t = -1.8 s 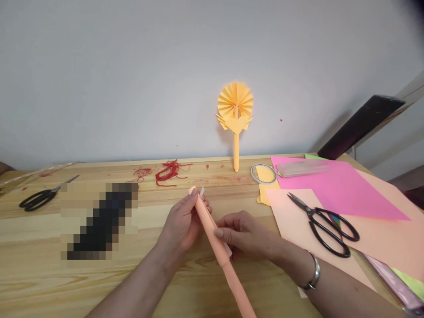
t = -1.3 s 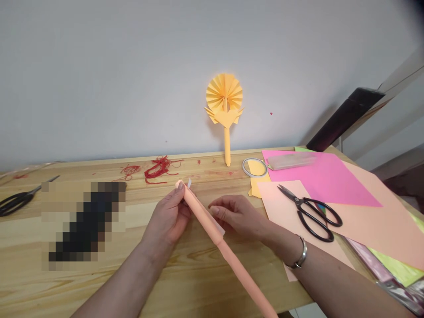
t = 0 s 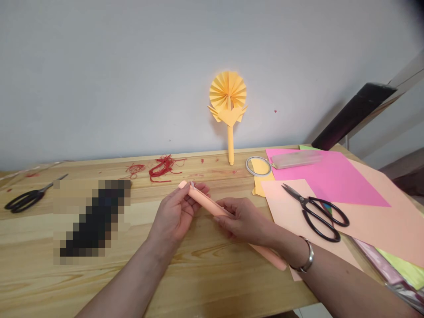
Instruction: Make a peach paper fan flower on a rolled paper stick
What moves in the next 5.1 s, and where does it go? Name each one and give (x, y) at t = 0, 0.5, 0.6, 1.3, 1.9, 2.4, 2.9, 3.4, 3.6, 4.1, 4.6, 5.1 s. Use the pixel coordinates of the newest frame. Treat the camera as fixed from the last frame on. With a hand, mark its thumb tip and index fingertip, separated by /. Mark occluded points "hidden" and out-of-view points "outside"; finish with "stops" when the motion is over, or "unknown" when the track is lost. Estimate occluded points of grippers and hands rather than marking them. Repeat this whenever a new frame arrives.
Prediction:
peach rolled paper stick: (230, 222) (230, 222) (230, 223) (230, 223) (231, 227) (248, 252) (250, 261) (245, 253) (244, 252) (236, 245) (230, 230) (227, 230)
white tape backing strip: (192, 185) (193, 184) (193, 184) (194, 180) (199, 180) (217, 192) (222, 201) (220, 204) (219, 205) (218, 211) (215, 188) (213, 194)
left hand: (190, 184)/(194, 184) (185, 183)/(189, 183) (184, 184)/(188, 183) (186, 181)/(194, 179) (197, 186)/(203, 187) (215, 199)/(219, 201) (218, 203)/(224, 203) (211, 196)/(216, 199) (211, 194)/(215, 198) (204, 190)/(210, 195) (197, 185)/(202, 191) (200, 185)/(203, 191)
right hand: (219, 218)/(220, 224) (218, 219)/(221, 224) (218, 219)/(221, 225) (217, 217)/(218, 222) (217, 217)/(221, 223) (228, 194)/(220, 185) (225, 199)/(227, 201) (222, 206)/(224, 209) (222, 208)/(223, 212) (221, 218)/(222, 220) (224, 219)/(216, 223) (221, 218)/(219, 233)

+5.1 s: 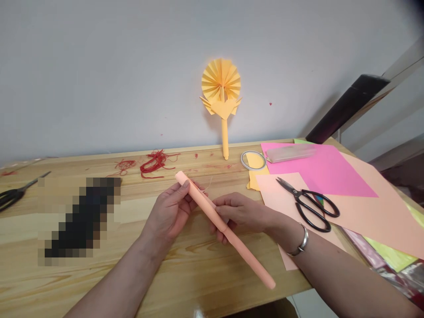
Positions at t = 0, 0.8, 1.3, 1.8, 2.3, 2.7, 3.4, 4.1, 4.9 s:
peach rolled paper stick: (221, 225) (222, 230) (220, 232) (219, 232) (219, 229) (221, 230) (222, 227) (221, 232) (230, 244)
white tape backing strip: (206, 189) (208, 184) (202, 192) (199, 198) (198, 197) (210, 183) (208, 183) (215, 185) (224, 188)
left hand: (192, 180)/(196, 187) (207, 191)/(206, 190) (209, 200)/(205, 196) (212, 204)/(203, 197) (212, 204)/(204, 198) (207, 197)/(208, 193) (203, 189)/(208, 190) (205, 191)/(208, 191) (216, 199)/(220, 198)
right hand: (214, 213)/(212, 228) (217, 208)/(225, 221) (218, 214)/(220, 221) (218, 218)/(217, 222) (208, 221)/(211, 221) (210, 211)/(218, 224) (207, 203)/(208, 214) (226, 178)/(221, 189) (221, 196)/(202, 176)

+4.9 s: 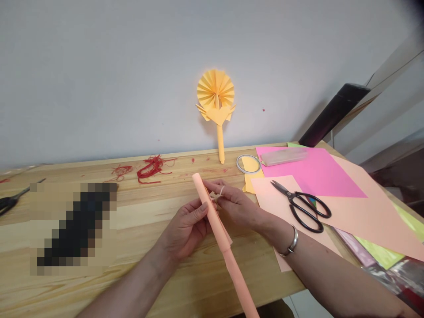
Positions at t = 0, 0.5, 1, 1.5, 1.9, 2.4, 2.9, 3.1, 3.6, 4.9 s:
peach rolled paper stick: (225, 247) (222, 245) (219, 237) (218, 234) (215, 234) (211, 233) (213, 241) (218, 249) (223, 253) (203, 215)
white tape backing strip: (219, 192) (218, 191) (211, 196) (209, 206) (208, 217) (207, 234) (214, 212) (216, 224) (221, 236) (208, 205)
left hand: (211, 203)/(215, 201) (208, 202)/(211, 200) (203, 197)/(206, 196) (202, 196)/(205, 197) (199, 195)/(203, 196) (197, 193)/(201, 194) (202, 197)/(208, 198) (210, 204)/(215, 205) (214, 209)/(223, 214) (194, 189)/(199, 195)
right hand: (217, 200)/(199, 181) (226, 198)/(207, 189) (213, 195)/(217, 200) (211, 207)/(218, 213) (211, 223)/(217, 228) (211, 251)/(217, 258) (214, 191)/(212, 198) (212, 194)/(205, 201) (214, 198)/(204, 201) (210, 200)/(218, 220)

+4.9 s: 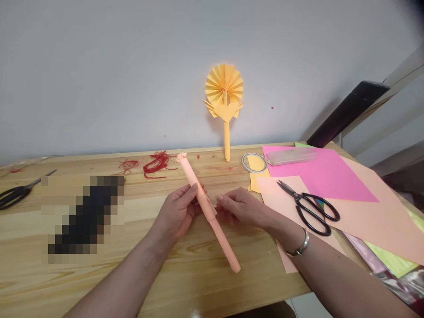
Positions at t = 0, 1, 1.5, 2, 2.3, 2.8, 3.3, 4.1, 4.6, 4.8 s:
peach rolled paper stick: (208, 212) (206, 217) (210, 221) (211, 218) (213, 220) (212, 221) (212, 222) (215, 222) (213, 217) (213, 216)
white tape backing strip: (213, 202) (203, 193) (210, 203) (214, 204) (215, 205) (212, 204) (213, 205) (214, 205) (212, 201) (211, 200)
left hand: (199, 185)/(204, 192) (194, 181)/(198, 187) (200, 186)/(205, 192) (201, 185)/(204, 191) (202, 187)/(206, 189) (200, 187)/(204, 191) (204, 188)/(207, 193) (212, 194)/(212, 196) (208, 191)/(208, 194) (207, 191)/(207, 194)
right hand: (216, 197)/(223, 218) (213, 227)/(227, 237) (210, 217)/(208, 193) (209, 216)/(219, 226) (207, 218)/(220, 224) (211, 209)/(214, 227) (215, 210)/(225, 223) (220, 211)/(229, 221) (208, 217)/(221, 221) (212, 215)/(227, 223)

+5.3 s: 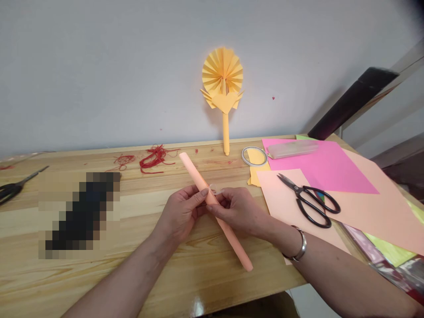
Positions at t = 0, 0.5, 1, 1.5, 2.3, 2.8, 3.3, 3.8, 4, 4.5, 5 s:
peach rolled paper stick: (213, 208) (213, 208) (211, 211) (210, 216) (209, 217) (210, 211) (213, 207) (212, 206) (211, 205) (213, 209) (213, 211)
white tape backing strip: (212, 191) (209, 191) (207, 194) (205, 195) (203, 195) (202, 194) (211, 186) (213, 185) (213, 185) (218, 188) (221, 191)
left hand: (211, 190)/(214, 188) (215, 195)/(212, 192) (214, 195)/(210, 191) (215, 201)/(209, 198) (215, 199)/(208, 198) (215, 196)/(210, 197) (213, 192)/(216, 187) (210, 190)/(214, 191) (209, 190)/(214, 188) (212, 192)/(217, 192) (214, 194)/(219, 194)
right hand: (212, 206)/(217, 213) (210, 208)/(221, 214) (218, 203)/(220, 212) (217, 207)/(220, 214) (216, 206)/(220, 215) (208, 212)/(217, 213) (211, 202)/(215, 207) (211, 201)/(214, 207) (209, 202)/(214, 208) (216, 188)/(211, 187) (220, 192)/(219, 197)

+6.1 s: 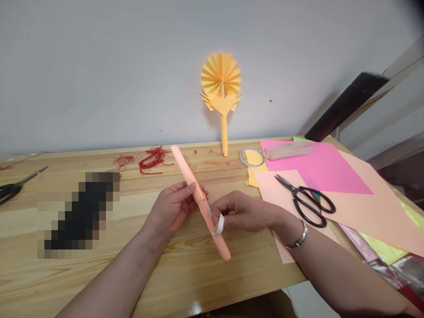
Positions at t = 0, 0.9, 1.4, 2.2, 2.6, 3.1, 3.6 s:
peach rolled paper stick: (201, 201) (215, 223) (215, 222) (209, 206) (202, 201) (202, 197) (199, 200)
white tape backing strip: (218, 224) (238, 146) stops
left hand: (197, 184)/(202, 189) (214, 198)/(220, 199) (214, 199)/(221, 198) (205, 187)/(211, 185) (195, 181)/(200, 181) (195, 179)/(197, 184) (190, 176)/(196, 173)
right hand: (218, 227)/(219, 233) (218, 186)/(205, 179) (218, 201)/(203, 174) (208, 219)/(197, 190) (203, 232)/(195, 189) (213, 194)/(213, 204) (204, 227)/(213, 229)

